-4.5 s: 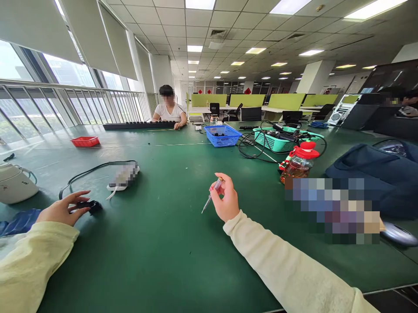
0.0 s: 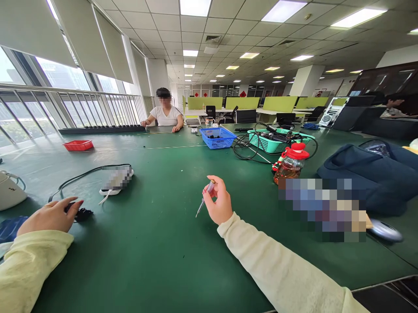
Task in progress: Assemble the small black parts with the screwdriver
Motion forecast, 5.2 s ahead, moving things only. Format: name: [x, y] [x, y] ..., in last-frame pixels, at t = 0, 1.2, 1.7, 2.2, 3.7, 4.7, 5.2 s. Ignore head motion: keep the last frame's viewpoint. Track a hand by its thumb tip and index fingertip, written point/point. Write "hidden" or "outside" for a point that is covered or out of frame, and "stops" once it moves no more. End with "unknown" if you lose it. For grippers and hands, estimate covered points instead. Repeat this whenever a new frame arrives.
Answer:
small silver screwdriver: [205, 198] [205, 199] [205, 199] [205, 198] [204, 199] [215, 285] [222, 196]
black plastic housing: [73, 209] [84, 214] [66, 220] [84, 210] [83, 214] [104, 205] [156, 208]
left hand: [82, 200]/[76, 199] [82, 209]/[91, 207] [67, 216]/[64, 215] [76, 210]/[88, 199] [79, 214]/[90, 205] [101, 209]/[109, 197] unknown
right hand: [205, 192]/[207, 179] [205, 192]/[207, 179] [205, 191]/[207, 179] [205, 191]/[207, 179] [205, 191]/[207, 179] [231, 312]/outside [211, 197]/[204, 179]

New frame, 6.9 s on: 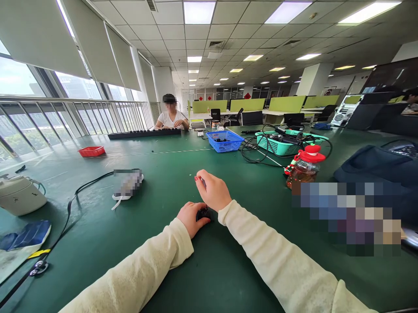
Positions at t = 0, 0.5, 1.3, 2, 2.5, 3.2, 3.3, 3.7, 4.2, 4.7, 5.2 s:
small silver screwdriver: [201, 183] [198, 192] [207, 188] [198, 192] [215, 188] [215, 196] [216, 195] [217, 190] [215, 188] [217, 193] [214, 195]
right hand: [197, 178]/[197, 182] [189, 190]/[192, 192] [198, 177]/[203, 182] [189, 187]/[193, 192] [213, 169]/[215, 177] [222, 171]/[221, 179] [222, 172]/[222, 180] [218, 173]/[220, 176] [212, 174]/[214, 176] [219, 175]/[221, 179] [217, 178]/[219, 182]

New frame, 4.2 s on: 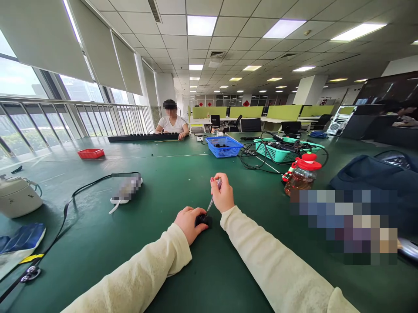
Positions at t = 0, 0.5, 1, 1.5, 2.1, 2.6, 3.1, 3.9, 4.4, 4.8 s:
small silver screwdriver: [214, 194] [216, 199] [213, 201] [214, 201] [214, 202] [211, 210] [215, 203] [206, 194] [207, 193] [214, 196]
left hand: [205, 226]/[206, 214] [205, 226]/[206, 215] [205, 225]/[205, 214] [205, 225]/[205, 214] [205, 225]/[205, 213] [200, 225]/[207, 213] [203, 221]/[203, 211] [202, 220]/[202, 213] [201, 218]/[203, 212] [199, 214]/[204, 207]
right hand: [212, 179]/[214, 181] [219, 181]/[221, 184] [216, 183]/[218, 187] [217, 185]/[220, 188] [217, 185]/[220, 188] [205, 186]/[209, 190] [216, 179]/[218, 185] [198, 193]/[198, 195] [200, 190]/[201, 194] [220, 178]/[220, 182]

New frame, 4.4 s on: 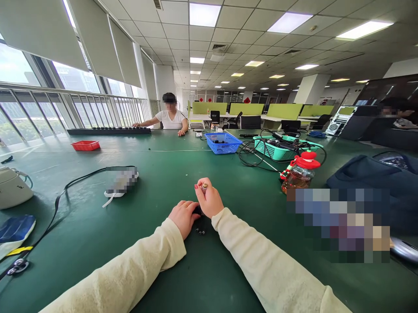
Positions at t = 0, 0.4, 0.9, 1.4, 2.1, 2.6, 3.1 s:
small silver screwdriver: [204, 189] [211, 192] [211, 200] stops
black plastic housing: [197, 211] [198, 208] [194, 212] [195, 213] [121, 225] [79, 206] [78, 209]
round black plastic part: [200, 230] [200, 230] [200, 230] [200, 226] [135, 220] [86, 216] [84, 216]
left hand: [197, 213]/[199, 208] [195, 210]/[200, 203] [184, 207]/[189, 203] [206, 231]/[207, 216] [131, 227]/[138, 217] [89, 192]/[83, 189] [75, 196]/[76, 201]
right hand: [196, 186]/[197, 189] [218, 174]/[218, 178] [215, 179]/[216, 183] stops

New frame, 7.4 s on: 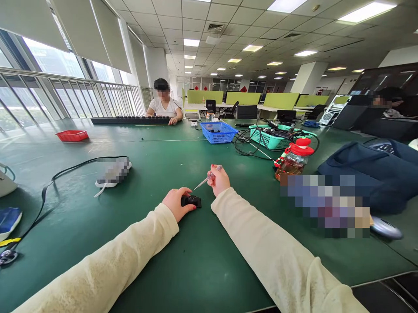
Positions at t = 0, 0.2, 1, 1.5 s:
right hand: [211, 163]/[214, 168] [211, 163]/[214, 167] [198, 170]/[206, 160] [204, 170]/[208, 166]

